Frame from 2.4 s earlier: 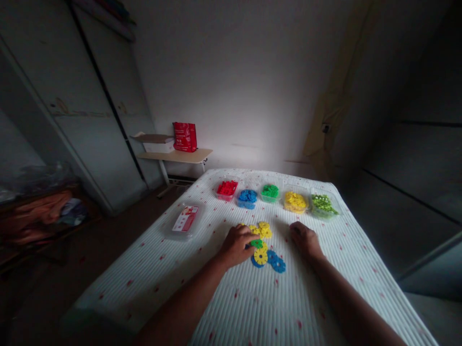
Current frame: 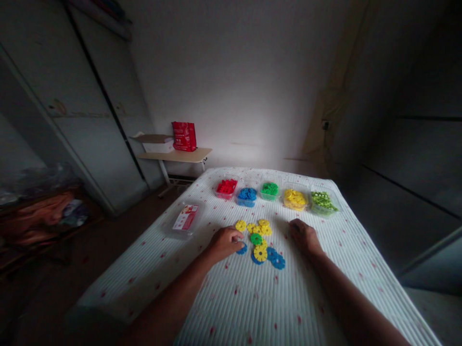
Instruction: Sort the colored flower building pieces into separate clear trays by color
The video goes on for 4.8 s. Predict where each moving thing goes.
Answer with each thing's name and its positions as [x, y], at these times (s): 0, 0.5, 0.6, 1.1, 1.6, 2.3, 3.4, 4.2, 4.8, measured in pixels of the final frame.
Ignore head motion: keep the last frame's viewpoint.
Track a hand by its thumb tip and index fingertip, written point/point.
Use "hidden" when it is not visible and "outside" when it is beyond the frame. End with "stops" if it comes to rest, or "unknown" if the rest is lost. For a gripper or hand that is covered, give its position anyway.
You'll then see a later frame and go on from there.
blue flower piece: [242, 248] [242, 246] [244, 233] hidden hidden hidden hidden hidden hidden
left hand: [241, 245]/[243, 240] [238, 245]/[241, 243] [241, 231]/[242, 228] [234, 212]/[237, 210] [228, 220]/[232, 219] [228, 221]/[232, 220] [229, 221]/[233, 221] [229, 221]/[233, 221] [253, 240]/[258, 232]
right hand: [292, 228]/[289, 228] [293, 228]/[289, 229] [293, 228]/[289, 229] [292, 227]/[287, 228] [261, 224]/[263, 221] [267, 236]/[264, 229] [274, 236]/[273, 229] [286, 231]/[281, 231] [287, 239]/[284, 241]

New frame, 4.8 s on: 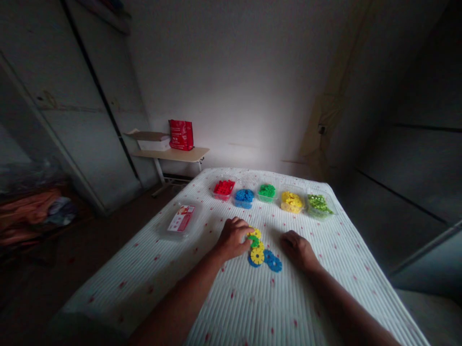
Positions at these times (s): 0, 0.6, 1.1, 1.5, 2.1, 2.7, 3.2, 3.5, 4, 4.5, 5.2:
green flower piece: [253, 241] [253, 244] [250, 236] [264, 189] hidden hidden hidden hidden hidden hidden hidden
yellow flower piece: [256, 235] [256, 235] [256, 235] [256, 235] [256, 235] [254, 232] [252, 227] [251, 229] [241, 226] [262, 222] hidden
yellow flower piece: [249, 230] [249, 230] [249, 230] [249, 230] [249, 230] [249, 230] [249, 230] [248, 231] [240, 229] [260, 223] hidden
left hand: [251, 242]/[256, 234] [251, 251]/[256, 242] [252, 246]/[252, 234] [266, 194]/[267, 186] [232, 225]/[238, 223] [220, 227]/[226, 226] stops
right hand: [284, 241]/[281, 244] [285, 241]/[281, 245] [285, 241]/[282, 246] [285, 242]/[281, 245] [285, 242]/[281, 245] [257, 232]/[258, 232] [254, 231]/[250, 226] [254, 233]/[251, 228] [243, 233]/[237, 225] [266, 227]/[265, 226] [271, 233]/[269, 236]

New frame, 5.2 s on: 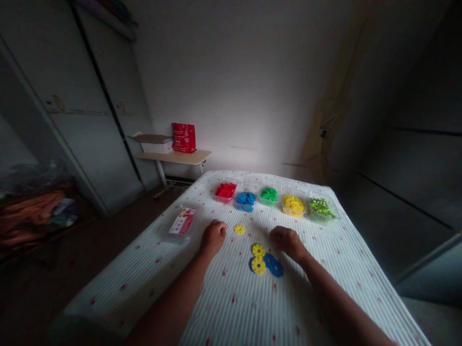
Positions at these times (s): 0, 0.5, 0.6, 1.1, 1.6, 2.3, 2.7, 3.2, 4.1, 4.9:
yellow flower piece: [258, 250] [257, 250] [257, 249] [258, 246] [267, 236] hidden hidden hidden hidden hidden
blue flower piece: [269, 260] [269, 260] [269, 260] [269, 260] [269, 260] [269, 260] [271, 264] [274, 262] [251, 188] hidden
blue flower piece: [276, 269] [276, 269] [276, 269] [276, 269] [276, 269] [276, 269] [276, 269] [279, 268] [251, 190] hidden
left hand: [221, 230]/[227, 229] [222, 230]/[227, 230] [222, 230]/[227, 229] [221, 230]/[227, 230] [221, 230]/[227, 229] [227, 232]/[233, 230] [269, 272]/[272, 263] [275, 273]/[277, 260] [252, 193]/[252, 181] [224, 232]/[228, 234]
right hand: [273, 237]/[270, 239] [258, 254]/[261, 248] [260, 254]/[262, 248] [262, 251]/[263, 246] [270, 235]/[272, 233] [299, 238]/[297, 241] stops

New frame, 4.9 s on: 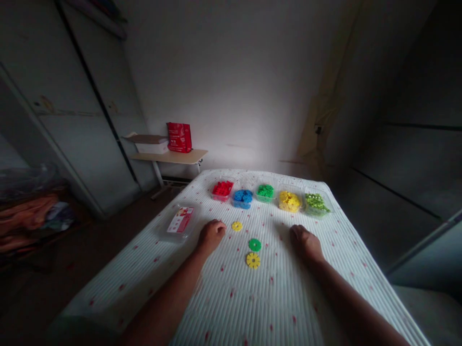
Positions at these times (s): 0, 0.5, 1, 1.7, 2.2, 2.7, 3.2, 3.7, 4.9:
yellow flower piece: [237, 226] [237, 226] [239, 227] [255, 260] [258, 260] [287, 203] hidden hidden hidden
yellow flower piece: [253, 259] [253, 259] [253, 259] [254, 265] [256, 265] [287, 205] hidden hidden hidden
right hand: [293, 232]/[293, 237] [246, 223]/[243, 220] [240, 227]/[238, 225] [257, 264]/[249, 260] [260, 268]/[259, 264] [285, 207]/[286, 205] [262, 234]/[258, 232] [263, 248]/[264, 246] [256, 276]/[250, 265]

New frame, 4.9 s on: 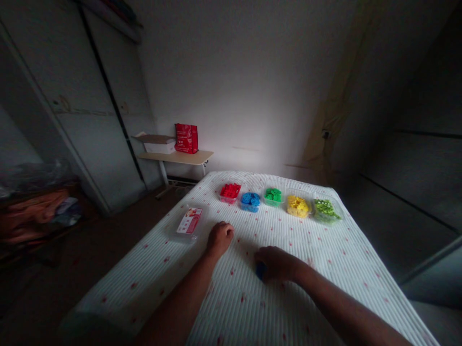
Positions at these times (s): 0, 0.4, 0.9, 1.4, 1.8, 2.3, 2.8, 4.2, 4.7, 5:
blue flower piece: [261, 270] [260, 199] hidden hidden hidden hidden hidden hidden hidden hidden
clear tray of red pieces: [230, 193] [230, 193] [230, 193] [230, 193] [231, 192] [230, 192] [238, 196] [259, 258] stops
left hand: [230, 231]/[234, 233] [230, 231]/[233, 233] [229, 232]/[233, 234] [229, 229]/[233, 223] [228, 203]/[228, 198] [229, 199]/[226, 195] [229, 210]/[225, 209] [200, 226]/[188, 210] [198, 229]/[186, 214] [195, 225]/[185, 211]
right hand: [266, 281]/[259, 269] [257, 204]/[258, 203] [265, 234]/[262, 236] [264, 233]/[260, 237] [263, 233]/[261, 238] [263, 234]/[260, 238] [266, 230]/[264, 231] [281, 247]/[275, 235] stops

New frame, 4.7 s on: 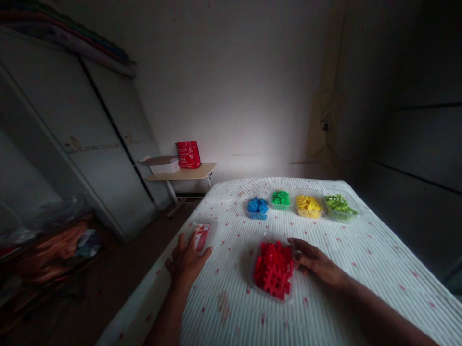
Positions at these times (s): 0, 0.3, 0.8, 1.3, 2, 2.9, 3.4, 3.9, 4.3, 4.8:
clear tray of red pieces: [274, 269] [274, 269] [277, 270] [279, 269] [273, 267] [273, 268] [275, 270] [316, 286] [315, 285] [323, 290]
clear lid with red and white label: [199, 238] [198, 234] [272, 264] [275, 265] [272, 262] [273, 263] [274, 265] [313, 281] [312, 280] [320, 285]
left hand: [207, 246]/[194, 232] [204, 243]/[193, 230] [276, 291]/[264, 256] [287, 300]/[270, 260] [261, 238]/[259, 246] [259, 240]/[259, 247] [260, 241]/[259, 249] [292, 257]/[284, 264] [289, 257]/[283, 265] [298, 260]/[290, 266]
right hand: [296, 256]/[287, 241] [295, 255]/[287, 242] [304, 240]/[290, 247] [295, 242]/[291, 248] [293, 242]/[292, 249] [291, 246]/[295, 249] [290, 250]/[294, 254] [321, 261]/[325, 263] [320, 259]/[323, 262] [326, 260]/[330, 262]

